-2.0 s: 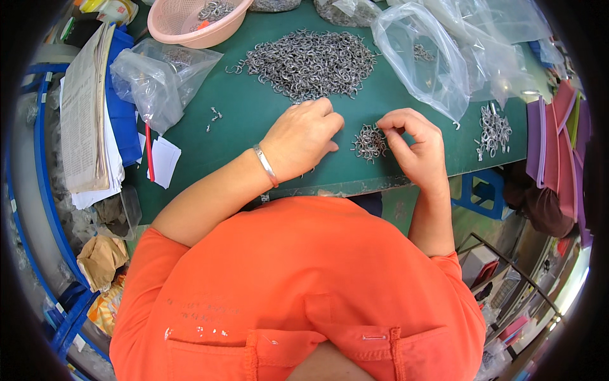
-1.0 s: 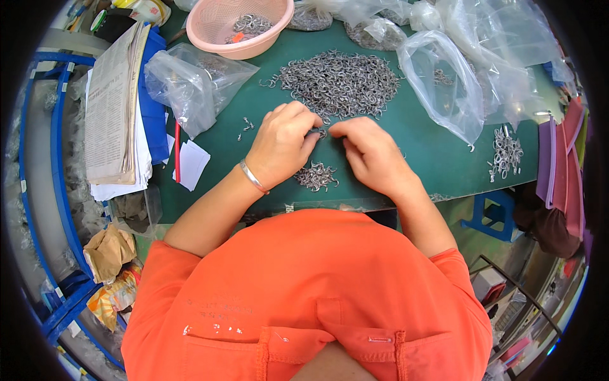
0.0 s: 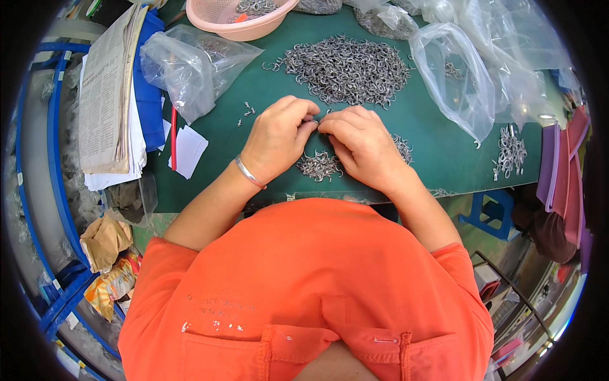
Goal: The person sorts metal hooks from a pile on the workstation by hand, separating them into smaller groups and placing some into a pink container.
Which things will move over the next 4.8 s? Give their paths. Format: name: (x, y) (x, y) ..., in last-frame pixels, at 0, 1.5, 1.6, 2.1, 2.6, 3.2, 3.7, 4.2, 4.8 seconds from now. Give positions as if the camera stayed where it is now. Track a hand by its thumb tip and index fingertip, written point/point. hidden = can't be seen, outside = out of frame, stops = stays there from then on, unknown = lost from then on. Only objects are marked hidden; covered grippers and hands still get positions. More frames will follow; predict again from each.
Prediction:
small bunch of metal hooks: (315, 119) (295, 120) (296, 121) (325, 133) (318, 127) (310, 119) (312, 129) (310, 130) hidden
left hand: (312, 120)/(314, 112) (302, 120)/(305, 114) (304, 122)/(306, 116) (325, 138)/(324, 129) (321, 131)/(322, 129) (311, 115)/(317, 110) (326, 135)/(323, 127) (319, 134)/(320, 133) (384, 158)/(398, 151)
right hand: (339, 136)/(327, 124) (355, 112)/(350, 105) (356, 114)/(352, 108) (340, 124)/(335, 122) (404, 133)/(400, 124) (343, 131)/(344, 128) (362, 133)/(361, 128) (397, 141)/(397, 131) (414, 141)/(413, 134)

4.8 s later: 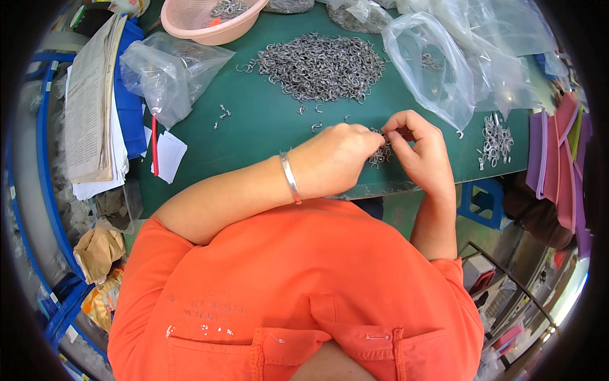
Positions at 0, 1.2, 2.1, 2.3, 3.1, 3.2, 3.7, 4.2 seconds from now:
small bunch of metal hooks: hidden (287, 126) (279, 127) (281, 131) (287, 148) hidden hidden hidden
left hand: (361, 152)/(375, 144) (296, 128)/(299, 114) (288, 129)/(288, 123) (302, 128)/(304, 118) (285, 149)/(288, 145) (283, 143)/(286, 138) (289, 115)/(298, 101) (291, 123)/(298, 113)
right hand: (392, 134)/(390, 126) (322, 133)/(323, 130) (323, 125)/(318, 116) (337, 121)/(333, 111) (379, 138)/(377, 128) (381, 136)/(379, 129) (367, 127)/(359, 119) (345, 117)/(332, 104)

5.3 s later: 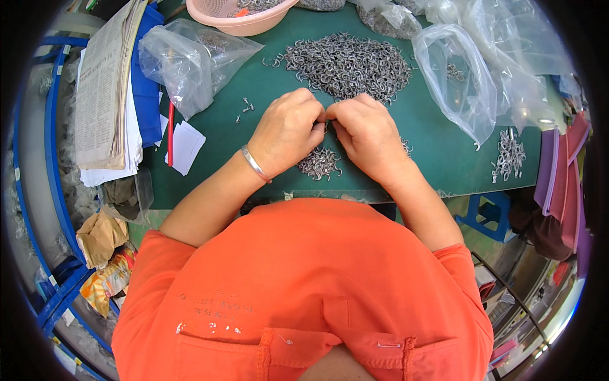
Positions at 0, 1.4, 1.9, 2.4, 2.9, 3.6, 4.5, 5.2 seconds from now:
left hand: (317, 121)/(320, 115) (301, 116)/(303, 108) (298, 123)/(300, 116) (296, 118)/(298, 111) (301, 119)/(299, 115) (317, 114)/(320, 107) (333, 123)/(331, 118) (321, 122)/(327, 117)
right hand: (339, 123)/(333, 117) (327, 120)/(323, 116) (333, 114)/(330, 108) (327, 120)/(328, 117) (371, 108)/(371, 99) (376, 144)/(379, 140) (348, 127)/(351, 124) (353, 128)/(349, 123)

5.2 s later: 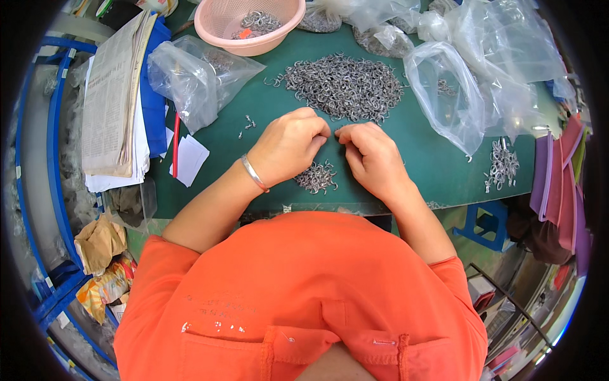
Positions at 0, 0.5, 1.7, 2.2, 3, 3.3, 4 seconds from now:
left hand: (319, 138)/(324, 134) (329, 147)/(327, 140) (331, 157)/(334, 154) (324, 147)/(331, 135) (325, 144)/(330, 141) (324, 141)/(328, 136) (320, 135)/(322, 131)
right hand: (348, 144)/(345, 140) (342, 150)/(342, 148) (365, 138)/(366, 133) (389, 129)/(381, 117) (371, 136)/(366, 128) (357, 144)/(356, 135) (359, 149)/(360, 144)

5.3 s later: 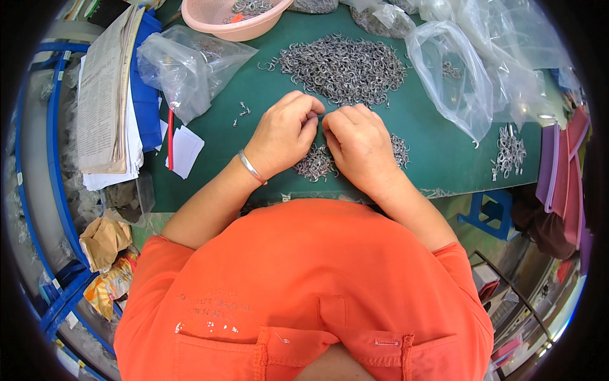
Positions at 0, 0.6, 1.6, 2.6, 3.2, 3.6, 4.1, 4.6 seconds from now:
left hand: (313, 116)/(318, 110) (311, 117)/(317, 111) (312, 118)/(318, 112) (331, 122)/(330, 119) (336, 117)/(335, 115) (335, 121)/(342, 115) (354, 135)/(357, 133) (346, 133)/(353, 133)
right hand: (330, 131)/(330, 128) (357, 118)/(355, 113) (335, 131)/(331, 125) (372, 124)/(374, 118) (373, 128)/(374, 122) (375, 130)/(377, 124) (407, 140)/(407, 137) (410, 137)/(411, 133)

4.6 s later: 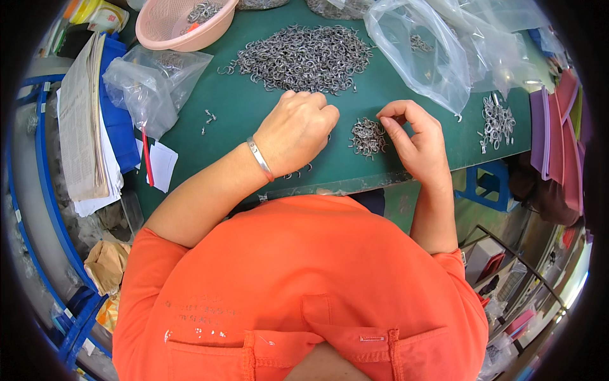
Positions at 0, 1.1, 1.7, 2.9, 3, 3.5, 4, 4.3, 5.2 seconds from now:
small gray metal hook: hidden hidden hidden (312, 119) (312, 118) (300, 121) (308, 124) (311, 127) hidden
left hand: (318, 124)/(324, 123) (258, 101)/(262, 96) (280, 149)/(284, 145) (299, 126)/(303, 120) (299, 127)/(303, 119) (292, 122)/(295, 113) (300, 123)/(299, 109) (314, 126)/(309, 110) (321, 136)/(322, 133)
right hand: (385, 120)/(385, 115) (371, 139)/(369, 137) (314, 143)/(306, 135) (322, 124)/(321, 119) (323, 124)/(321, 120) (332, 120)/(330, 117) (315, 128)/(314, 121) (321, 132)/(317, 129) (354, 135)/(352, 129)

